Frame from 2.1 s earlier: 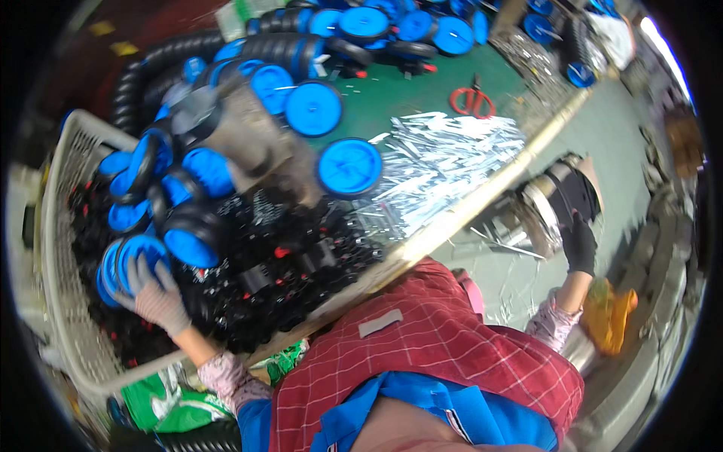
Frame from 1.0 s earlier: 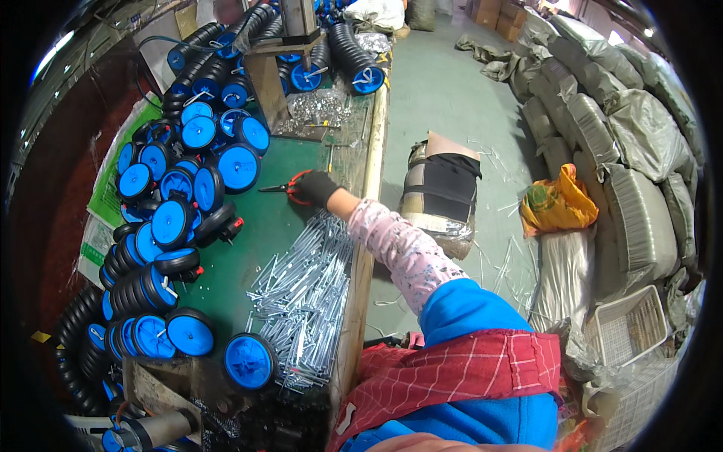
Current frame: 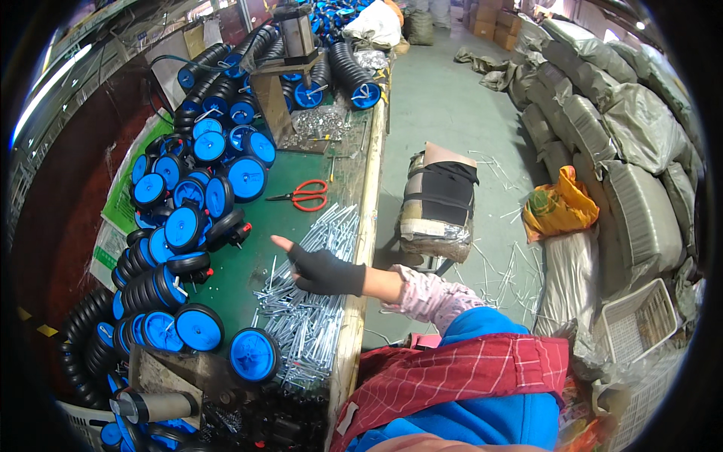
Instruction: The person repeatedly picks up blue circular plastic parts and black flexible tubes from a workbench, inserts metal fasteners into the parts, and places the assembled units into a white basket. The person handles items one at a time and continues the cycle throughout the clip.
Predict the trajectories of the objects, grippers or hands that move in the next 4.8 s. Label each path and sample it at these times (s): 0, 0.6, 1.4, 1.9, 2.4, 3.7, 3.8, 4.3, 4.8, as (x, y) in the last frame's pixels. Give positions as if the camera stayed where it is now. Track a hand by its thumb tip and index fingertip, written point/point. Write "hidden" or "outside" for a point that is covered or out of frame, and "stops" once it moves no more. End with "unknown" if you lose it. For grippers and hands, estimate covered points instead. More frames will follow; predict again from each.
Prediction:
metal axle pin: hidden hidden hidden hidden (329, 271) (296, 316) (294, 322) (299, 335) (300, 341)
left hand: outside/(248, 450) outside/(256, 451) (284, 451)/(281, 449) (285, 445)/(280, 444) (276, 437)/(270, 436) (273, 431)/(266, 430) (273, 431)/(266, 430) (278, 432)/(270, 430) (297, 426)/(280, 415)
right hand: (297, 277)/(279, 245) (321, 339)/(314, 332) (326, 352)/(325, 345) (320, 351)/(312, 342) (336, 282)/(334, 274) (323, 328)/(301, 319) (324, 331)/(300, 320) (315, 341)/(298, 328) (312, 345)/(300, 331)

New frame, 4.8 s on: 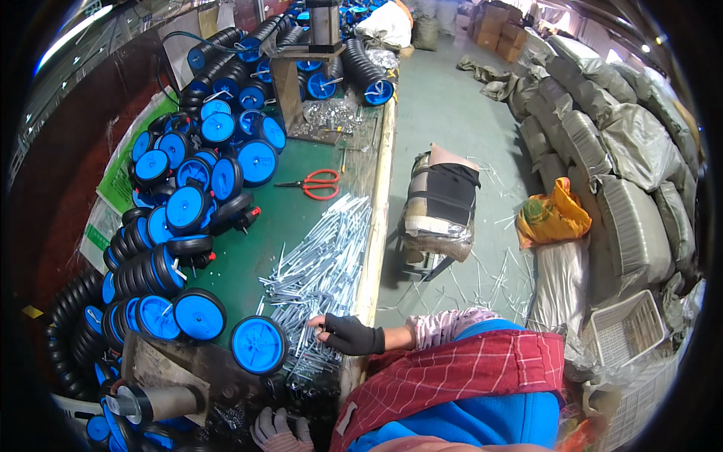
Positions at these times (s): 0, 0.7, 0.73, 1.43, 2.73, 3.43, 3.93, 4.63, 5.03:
blue wheel with black tire: (259, 345) (259, 345) (259, 345) (256, 342) (269, 320) (245, 331) (238, 341) (236, 304) hidden
metal axle pin: (308, 331) (331, 310) (333, 312) (309, 311) (279, 347) (232, 345) (229, 365) hidden hidden
black plastic bracket with red tab: hidden hidden hidden hidden (255, 409) (233, 398) (233, 390) (241, 334) hidden
left hand: (303, 421)/(285, 410) (313, 450)/(298, 447) outside (281, 361)/(280, 360) (279, 414)/(245, 409) (231, 391)/(230, 388) (231, 383)/(237, 381) outside outside
right hand: (321, 336)/(309, 321) (333, 313)/(324, 300) (332, 314)/(323, 300) (308, 307)/(298, 285) (286, 327)/(276, 302) (256, 330)/(255, 324) (245, 350)/(241, 335) (214, 288)/(220, 282) (255, 313)/(249, 312)

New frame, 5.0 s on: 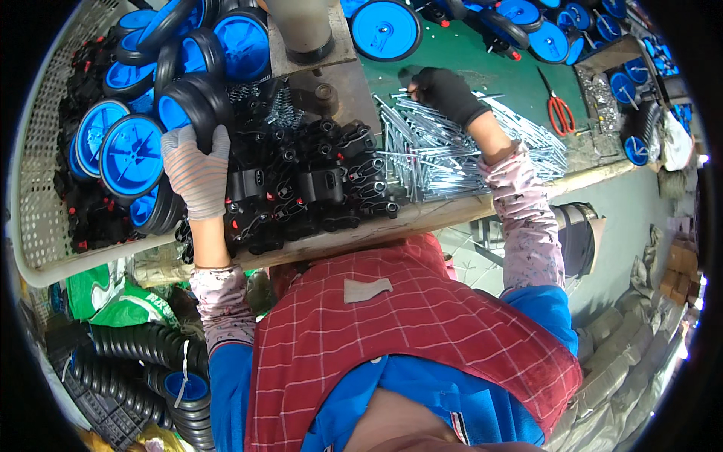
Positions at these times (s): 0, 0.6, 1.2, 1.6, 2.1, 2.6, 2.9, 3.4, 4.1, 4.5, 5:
blue wheel with black tire: (181, 113) (180, 117) (208, 137) (272, 179) (450, 126) (395, 63) (401, 77) (355, 82) hidden hidden hidden
blue wheel with black tire: hidden hidden hidden (231, 119) (231, 119) (231, 119) (231, 119) (231, 119) (232, 110) (324, 151) (379, 169)
metal axle pin: (404, 90) (389, 101) (248, 109) (303, 153) (424, 143) (384, 57) (372, 73) hidden hidden hidden hidden
metal axle pin: hidden hidden hidden hidden hidden hidden hidden hidden (412, 89) (349, 144) (377, 94)
black plastic bracket with red tab: hidden hidden hidden hidden hidden (364, 138) (325, 100) (328, 101) hidden hidden hidden
left hand: (220, 128)/(195, 128) (223, 130)/(195, 128) (189, 145)/(197, 119) (244, 157)/(277, 133) (325, 204)/(322, 159) (377, 152)/(360, 122) (341, 93)/(335, 100) (338, 96)/(332, 105) (230, 154)/(231, 136) (287, 145)/(290, 138) (343, 175)/(373, 169)
right hand: (418, 89)/(414, 82) (393, 100)/(389, 64) (253, 116)/(247, 79) (324, 249)/(273, 126) (471, 151)/(467, 131) (431, 71)/(416, 67) (416, 84)/(416, 81) (343, 104)/(378, 61) (424, 83)/(427, 73) (379, 141)/(369, 126) (405, 205)/(390, 157)

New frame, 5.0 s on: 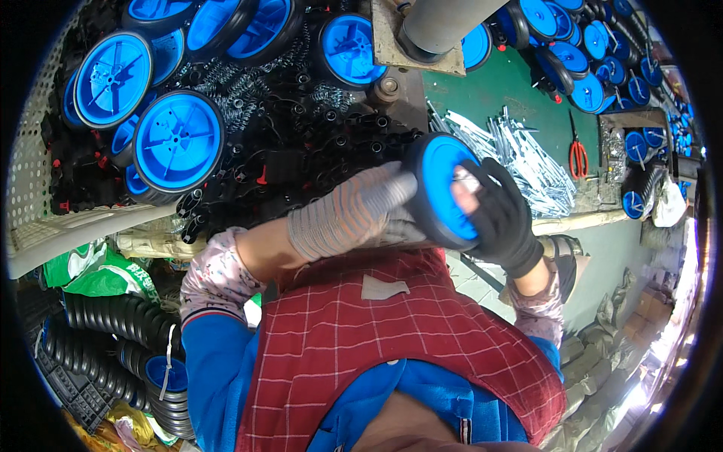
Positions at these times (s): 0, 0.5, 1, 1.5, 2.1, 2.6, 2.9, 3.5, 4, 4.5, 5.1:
blue wheel with black tire: (446, 190) (469, 94) (471, 99) (435, 93) hidden hidden hidden hidden hidden hidden hidden
blue wheel with black tire: (352, 50) (352, 50) (352, 50) (352, 50) (350, 51) (412, 144) (408, 145) (487, 110) (471, 90) (457, 101) (443, 78)
metal axle pin: (444, 106) (464, 75) (441, 83) (415, 76) hidden hidden hidden hidden hidden hidden hidden
metal axle pin: hidden hidden hidden hidden hidden (427, 148) (432, 135) (473, 94) (445, 73) (424, 89) hidden
black plastic bracket with red tab: hidden (422, 133) (383, 93) (391, 97) hidden hidden hidden hidden hidden hidden hidden
black plastic bracket with red tab: hidden hidden hidden hidden hidden hidden hidden (419, 132) (385, 93) (391, 93) (393, 90)
left hand: (417, 191)/(435, 185) (414, 152)/(403, 117) (407, 92)/(386, 92) (403, 104)/(391, 100) (319, 73)/(339, 51) (383, 142)/(380, 117) (392, 134)/(391, 111) (420, 150)/(409, 121) (407, 95)/(393, 95) (413, 96)/(392, 101) (317, 69)/(302, 51)
right hand: (449, 224)/(456, 179) (485, 120)/(479, 100) (474, 112)/(477, 101) (411, 111)/(449, 75) (470, 104)/(470, 100) (457, 146)/(458, 134) (429, 165)/(421, 139) (488, 128)/(497, 115) (479, 105)/(475, 92) (452, 116)/(461, 103) (432, 98)/(458, 69)

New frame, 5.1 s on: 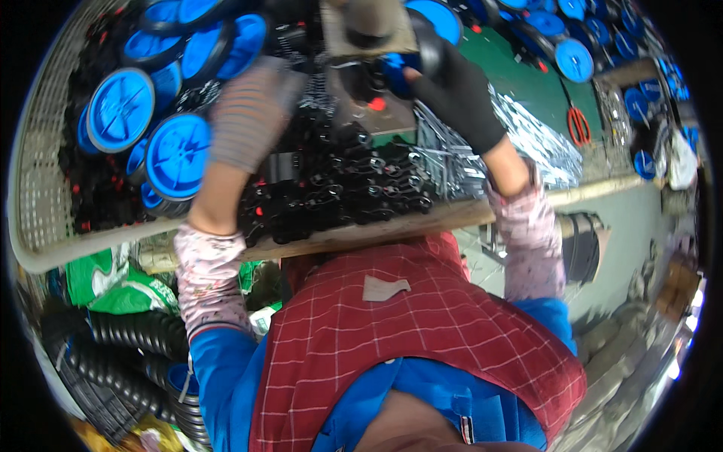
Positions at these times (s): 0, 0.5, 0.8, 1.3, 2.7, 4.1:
blue wheel with black tire: (409, 62) (456, 22) hidden hidden hidden hidden
blue wheel with black tire: (204, 54) (181, 67) (339, 143) (393, 121) (443, 77) (415, 74)
metal axle pin: hidden hidden (412, 98) (435, 98) (404, 72) (390, 70)
left hand: (295, 77)/(281, 64) (185, 61)/(158, 64) (297, 136)/(295, 114) (367, 114)/(371, 103) (382, 83)/(371, 94) (390, 83)/(377, 95)
right hand: (403, 83)/(424, 52) (484, 18)/(479, 13) (415, 102)/(424, 98) (435, 97)/(442, 66) (441, 91)/(447, 79) (413, 87)/(418, 79)

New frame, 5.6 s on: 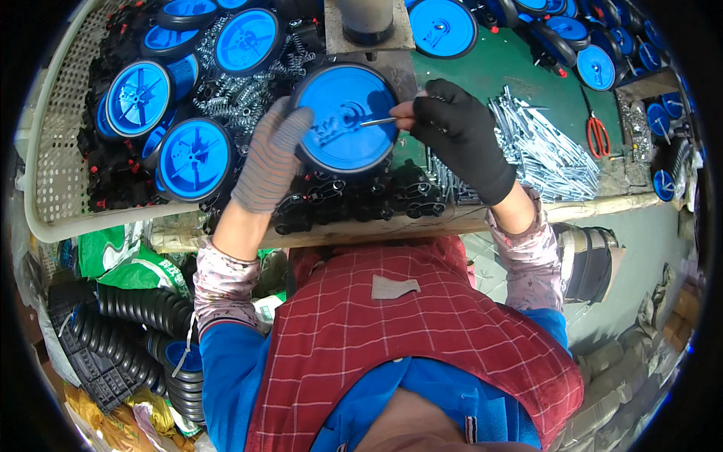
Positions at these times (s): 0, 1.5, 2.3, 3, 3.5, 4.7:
blue wheel with black tire: (346, 119) (443, 75) hidden hidden hidden hidden
blue wheel with black tire: (247, 41) (247, 41) (247, 42) (342, 116) (355, 227) (431, 140)
metal axle pin: (382, 121) (408, 71) hidden hidden hidden hidden
black plastic bracket with red tab: (404, 181) (372, 83) hidden hidden hidden hidden
small metal spring: hidden hidden hidden (433, 117) (376, 100) hidden
left hand: (303, 111)/(310, 103) (389, 82)/(383, 92) (254, 68)/(250, 52) (305, 137)/(296, 103) (364, 247)/(370, 215) (391, 143)/(402, 126)
right hand: (409, 126)/(404, 112) (439, 87)/(451, 73) (508, 57)/(500, 38) (437, 131)/(446, 128) (386, 118)/(381, 96) (494, 127)/(494, 112)

